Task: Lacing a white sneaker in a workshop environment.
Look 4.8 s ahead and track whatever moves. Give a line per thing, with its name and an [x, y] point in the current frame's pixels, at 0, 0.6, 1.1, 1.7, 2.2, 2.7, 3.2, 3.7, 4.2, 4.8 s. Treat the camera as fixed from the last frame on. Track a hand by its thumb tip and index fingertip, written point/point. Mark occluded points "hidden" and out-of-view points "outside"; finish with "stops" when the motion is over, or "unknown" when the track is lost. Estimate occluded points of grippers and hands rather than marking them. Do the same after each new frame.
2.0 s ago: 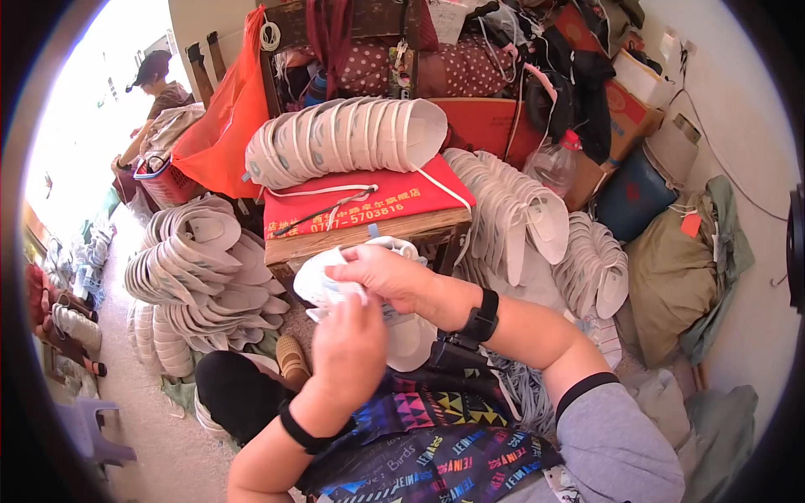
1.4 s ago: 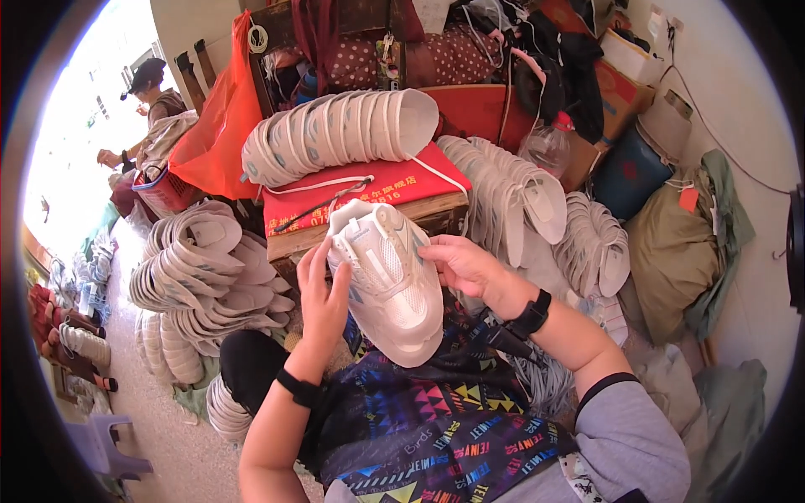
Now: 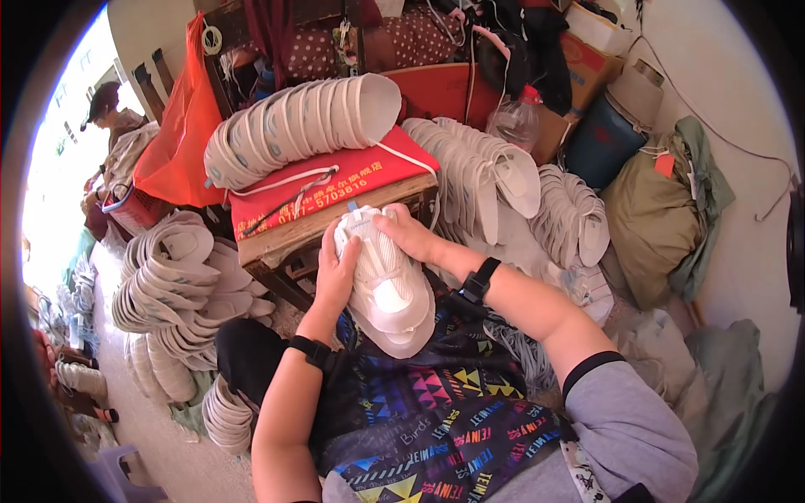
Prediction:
white sneaker upper: [384, 274] [365, 275] [361, 276] [377, 269] stops
gray-blue flat shoelace: hidden hidden hidden [439, 257] [388, 254] [415, 285] [384, 276] stops
left hand: [355, 239]/[340, 220] [333, 242]/[323, 225] [326, 253]/[315, 235] [392, 296]/[403, 302] [252, 294]/[262, 308] [391, 302]/[399, 310] [375, 285]/[377, 282] [383, 303]/[361, 264] [380, 298]/[365, 259] [345, 309]/[349, 304]
right hand: [376, 217]/[381, 212] [512, 315]/[514, 319] [501, 303]/[503, 302] [465, 241]/[466, 242] [514, 219]/[518, 218] [454, 219]/[448, 212] [397, 274]/[393, 268] [397, 270]/[400, 263] [387, 268]/[390, 262] [400, 268]/[405, 261]

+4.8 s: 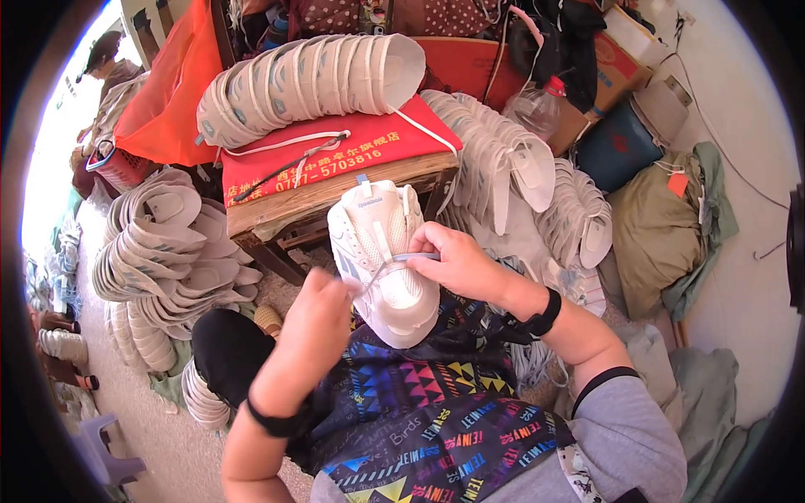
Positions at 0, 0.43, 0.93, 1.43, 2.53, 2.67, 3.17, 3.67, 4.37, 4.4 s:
left hand: [348, 301]/[353, 296] [130, 431]/[128, 424] [120, 394]/[123, 394] [109, 357]/[105, 342] [369, 269]/[370, 284] [373, 266]/[370, 279] [359, 288]/[365, 258] [363, 291]/[358, 267] [366, 284]/[358, 266] [367, 283]/[359, 266]
right hand: [412, 259]/[417, 251] [472, 274]/[476, 270] [605, 267]/[600, 259] [566, 272]/[566, 276] [419, 255]/[420, 263] [417, 256]/[416, 262] [414, 259]/[412, 265] [417, 262]/[414, 267] [409, 254]/[421, 259] [407, 254]/[420, 258]

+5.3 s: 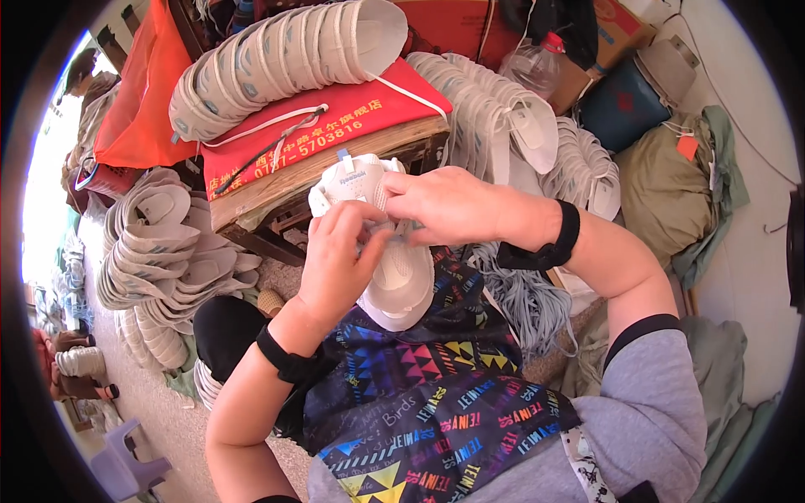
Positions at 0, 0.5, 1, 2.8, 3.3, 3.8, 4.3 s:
gray-blue flat shoelace: [392, 231] [404, 233] [398, 234] [423, 150] [327, 234] [345, 247] [339, 220]
left hand: [381, 232]/[378, 225] [386, 237]/[393, 228] [390, 215]/[384, 215] [381, 243]/[411, 245] [202, 225]/[228, 272] [237, 223]/[257, 250] [214, 117]/[224, 159]
right hand: [418, 239]/[401, 214] [413, 246]/[406, 222] [408, 242]/[415, 224] unknown

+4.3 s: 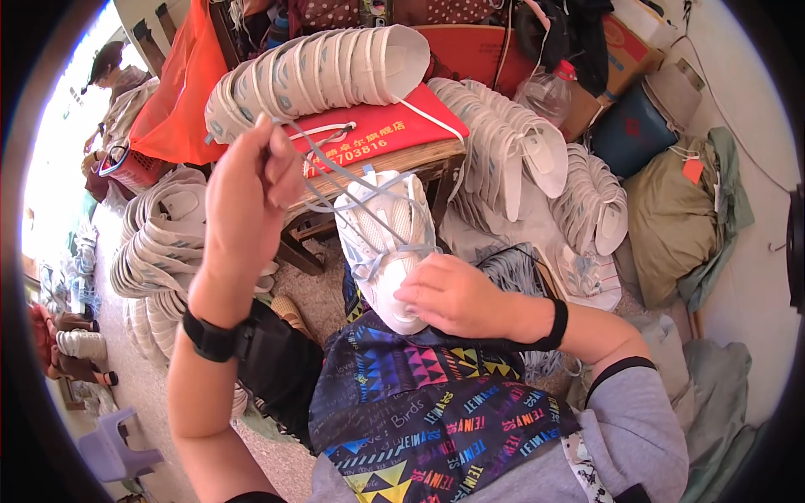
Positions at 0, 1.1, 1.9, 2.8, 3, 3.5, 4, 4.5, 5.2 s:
gray-blue flat shoelace: [367, 220] [389, 240] [394, 245] [394, 247] [397, 248] [395, 248] [397, 250] [396, 250] [385, 245]
left hand: [264, 120]/[271, 157] [144, 221]/[143, 217] [97, 320]/[92, 307] [363, 255]/[363, 267] [367, 253]/[371, 269] [368, 257]/[361, 262] [362, 263]/[367, 241] [371, 246]/[362, 246] [368, 173]/[366, 169]
right hand: [418, 302]/[410, 287] [488, 92]/[476, 88] [696, 171]/[697, 170] [428, 242]/[428, 247] [430, 237]/[433, 244] [420, 237]/[428, 238] [430, 240]/[414, 222] [412, 240]/[416, 235] [388, 184]/[385, 203]

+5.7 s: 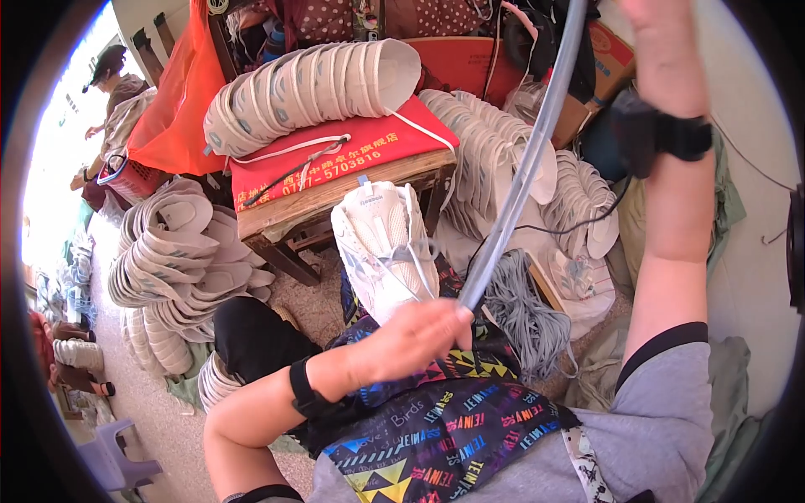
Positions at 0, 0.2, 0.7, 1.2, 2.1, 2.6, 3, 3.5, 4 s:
gray-blue flat shoelace: [493, 245] [417, 183] [375, 251] [377, 245] [370, 230] [357, 219] [347, 228] [353, 227] [358, 241]
left hand: [457, 300]/[458, 333] [378, 219]/[385, 254] [330, 194]/[352, 228] [368, 271]/[360, 261] [293, 161]/[297, 220] [281, 111]/[321, 166] [285, 131]/[326, 163] [278, 136]/[282, 195] [153, 204]/[162, 197]

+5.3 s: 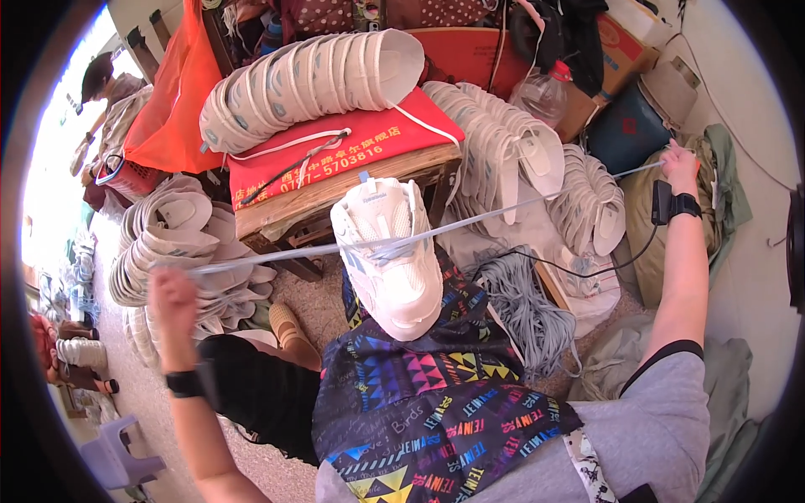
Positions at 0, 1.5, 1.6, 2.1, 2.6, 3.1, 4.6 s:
left hand: [161, 267]/[163, 283] [347, 261]/[356, 272] [349, 264]/[357, 276] [359, 260]/[348, 262] [344, 262]/[351, 240] [366, 249]/[354, 247] [116, 295]/[121, 285]
right hand: [672, 140]/[667, 133] [419, 246]/[420, 236] [423, 246]/[421, 237] [424, 243]/[421, 238] [424, 235]/[412, 222] [408, 235]/[413, 227] [639, 95]/[631, 87]

